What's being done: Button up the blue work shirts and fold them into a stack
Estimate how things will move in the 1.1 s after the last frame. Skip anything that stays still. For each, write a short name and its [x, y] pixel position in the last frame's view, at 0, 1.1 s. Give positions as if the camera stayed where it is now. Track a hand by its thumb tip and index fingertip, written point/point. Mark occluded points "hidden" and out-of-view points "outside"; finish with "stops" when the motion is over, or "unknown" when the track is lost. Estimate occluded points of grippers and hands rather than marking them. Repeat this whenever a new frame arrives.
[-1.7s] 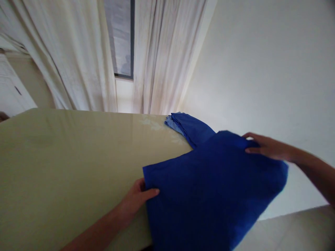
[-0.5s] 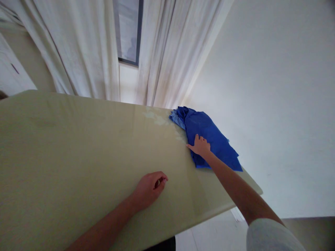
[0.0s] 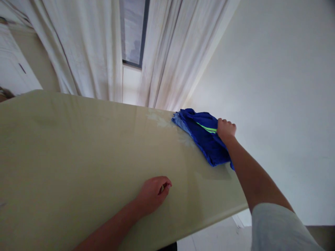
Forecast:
left hand: [169, 185]/[171, 189] [169, 180]/[173, 179]
right hand: [218, 128]/[216, 124] [189, 140]/[193, 137]

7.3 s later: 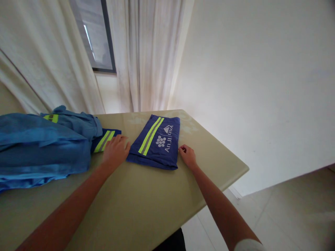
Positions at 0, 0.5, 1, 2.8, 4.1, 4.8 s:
navy work shirt with reflective stripes: [157, 142] [118, 150] [34, 167] [150, 204] [155, 187] [143, 187]

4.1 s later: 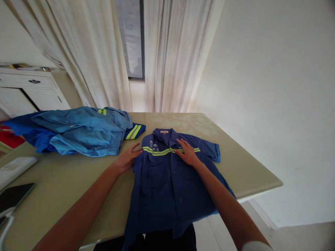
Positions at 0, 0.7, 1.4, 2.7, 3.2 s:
navy work shirt with reflective stripes: [170, 178] [160, 175] [156, 175] [159, 171] [158, 173]
left hand: [145, 152]/[142, 143] [120, 127]/[116, 123] [143, 143]/[143, 137] [158, 149]/[161, 147] [156, 149]/[159, 150]
right hand: [176, 150]/[178, 140] [166, 146]/[169, 139] [164, 138]/[167, 132] [162, 147]/[162, 148] [162, 149]/[161, 150]

